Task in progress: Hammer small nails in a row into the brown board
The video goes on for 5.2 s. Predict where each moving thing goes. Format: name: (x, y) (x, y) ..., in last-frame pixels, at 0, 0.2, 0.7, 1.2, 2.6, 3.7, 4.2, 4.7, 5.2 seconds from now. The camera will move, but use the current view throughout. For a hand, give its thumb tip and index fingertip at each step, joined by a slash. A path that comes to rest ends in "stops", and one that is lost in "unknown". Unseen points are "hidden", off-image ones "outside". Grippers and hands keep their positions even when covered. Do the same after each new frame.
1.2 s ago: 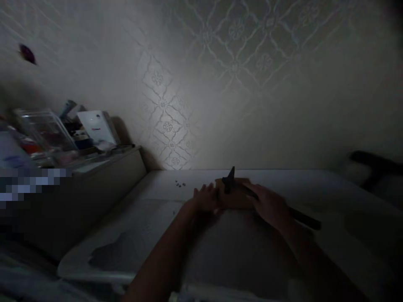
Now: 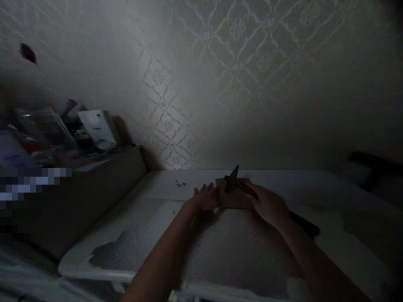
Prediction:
dark long-handled hammer: (260, 198) (261, 197) (260, 198) (260, 198) (270, 196) (269, 200) (268, 199) (273, 201) (273, 201)
small metal nail: hidden hidden hidden hidden hidden hidden (208, 181) (219, 186) (230, 191)
right hand: (250, 195)/(244, 184) (251, 194)/(245, 184) (251, 194)/(245, 185) (251, 195)/(245, 184) (260, 189)/(260, 187) (251, 189)/(249, 188) (248, 190)/(246, 189) (241, 194)/(239, 195) (242, 195)/(240, 196)

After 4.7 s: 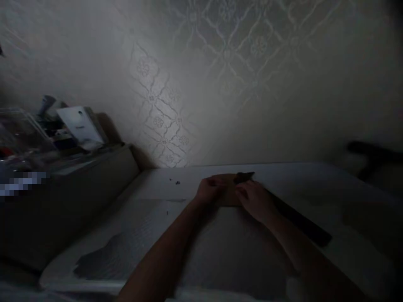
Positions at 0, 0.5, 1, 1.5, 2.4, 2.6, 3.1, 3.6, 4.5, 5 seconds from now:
dark long-handled hammer: (269, 196) (269, 196) (269, 196) (269, 196) (269, 196) (269, 196) (269, 196) (269, 196) (269, 189) (260, 190)
small metal nail: (214, 183) (225, 187) stops
right hand: (238, 191)/(235, 191) (238, 192)/(236, 193) (238, 191)/(236, 192) (238, 191)/(236, 191) (239, 192)/(236, 192) (239, 192)/(237, 192) (241, 191)/(238, 191) (241, 191)/(239, 191) (260, 187)/(261, 184) (250, 189)/(243, 180)

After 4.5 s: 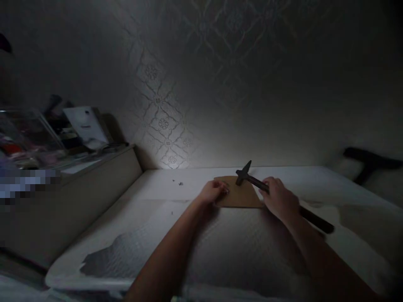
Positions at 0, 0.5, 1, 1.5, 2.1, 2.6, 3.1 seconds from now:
dark long-handled hammer: (271, 191) (263, 192) stops
right hand: (262, 189)/(263, 186) (253, 191)/(246, 182) stops

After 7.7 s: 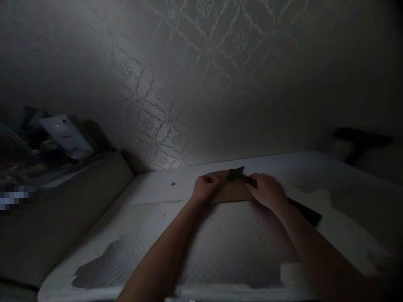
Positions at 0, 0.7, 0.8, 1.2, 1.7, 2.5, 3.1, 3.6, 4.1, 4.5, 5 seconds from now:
left hand: (219, 182)/(218, 186) (222, 185)/(221, 186) (223, 186)/(221, 186) (223, 185)/(221, 186) (223, 186)/(222, 185) (223, 187)/(221, 185) (223, 187)/(222, 186) (223, 186)/(222, 186) (224, 196)/(221, 179) (221, 206)/(216, 181) (222, 206)/(216, 180)
right hand: (248, 184)/(249, 179) (248, 184)/(250, 179) (248, 184)/(249, 179) (248, 184)/(249, 180) (248, 184)/(249, 180) (248, 184)/(250, 180) (249, 184)/(249, 180) (251, 183)/(251, 179) (249, 180)/(242, 173) stops

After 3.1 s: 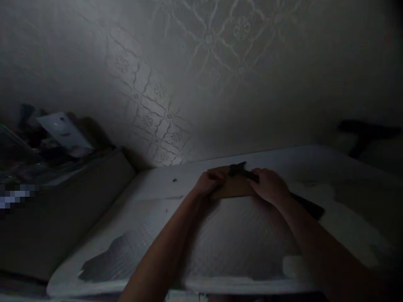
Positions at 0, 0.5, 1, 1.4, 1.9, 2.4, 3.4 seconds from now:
left hand: (224, 183)/(223, 181) (225, 181)/(223, 181) (226, 191)/(222, 175) (223, 201)/(217, 176) (224, 202)/(217, 176) (223, 202)/(219, 177) (224, 195)/(220, 179)
right hand: (250, 179)/(251, 175) (253, 178)/(252, 174) (250, 175)/(244, 168) (249, 176)/(241, 168) stops

